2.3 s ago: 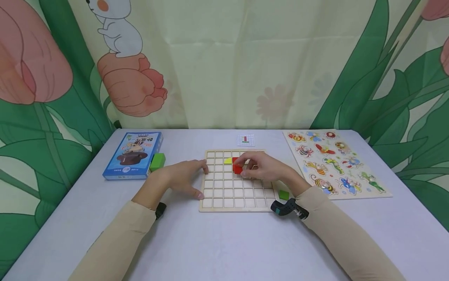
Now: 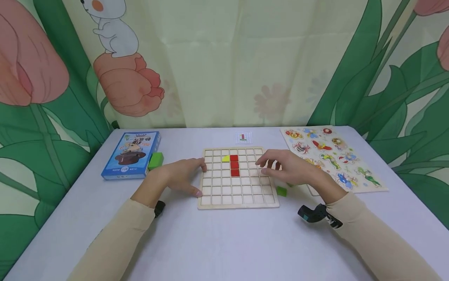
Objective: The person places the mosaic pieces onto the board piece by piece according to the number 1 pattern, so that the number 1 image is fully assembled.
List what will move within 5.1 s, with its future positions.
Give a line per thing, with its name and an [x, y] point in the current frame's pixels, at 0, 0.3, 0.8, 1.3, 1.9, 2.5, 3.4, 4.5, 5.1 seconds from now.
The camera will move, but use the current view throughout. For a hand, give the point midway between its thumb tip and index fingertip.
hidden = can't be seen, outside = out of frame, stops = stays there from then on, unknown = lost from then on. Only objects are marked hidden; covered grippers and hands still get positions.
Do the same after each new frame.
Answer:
green square tile: [281, 191] [281, 191] [281, 191] [281, 191] [281, 191] [281, 183] [274, 175] [253, 165] [241, 166]
right hand: [262, 170] [272, 171] [281, 180] [284, 187] [282, 192] [284, 186] [279, 177] [256, 168] [244, 167]

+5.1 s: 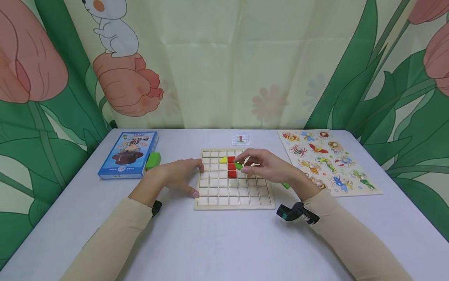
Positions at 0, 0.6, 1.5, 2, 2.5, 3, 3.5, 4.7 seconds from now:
green square tile: [239, 166] [227, 170] [223, 181] stops
right hand: [241, 168] [230, 173] [224, 183] [226, 184] [234, 181] [248, 178] [266, 178] [289, 185]

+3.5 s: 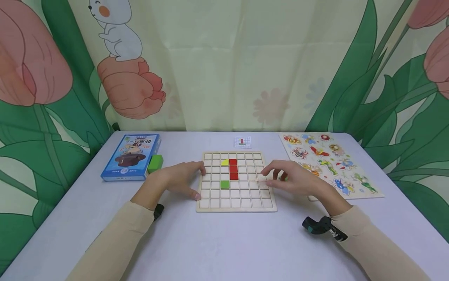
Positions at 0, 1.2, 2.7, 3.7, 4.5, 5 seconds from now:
green square tile: hidden [288, 185] [284, 168] [250, 169] [234, 179] [234, 184]
right hand: [267, 180] [290, 187] [286, 170] [251, 171] [235, 181] [234, 184]

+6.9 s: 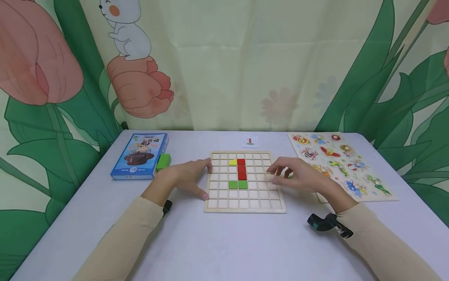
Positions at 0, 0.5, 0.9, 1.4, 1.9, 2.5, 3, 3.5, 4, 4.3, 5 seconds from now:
green square tile: [291, 177] [291, 177] [291, 177] [291, 177] [293, 181] [286, 172] [273, 170] [262, 171] [257, 175] [254, 178] [253, 184]
right hand: [272, 178] [283, 178] [290, 178] [296, 180] [295, 182] [290, 173] [276, 172] [264, 173] [258, 176] [255, 179] [254, 184]

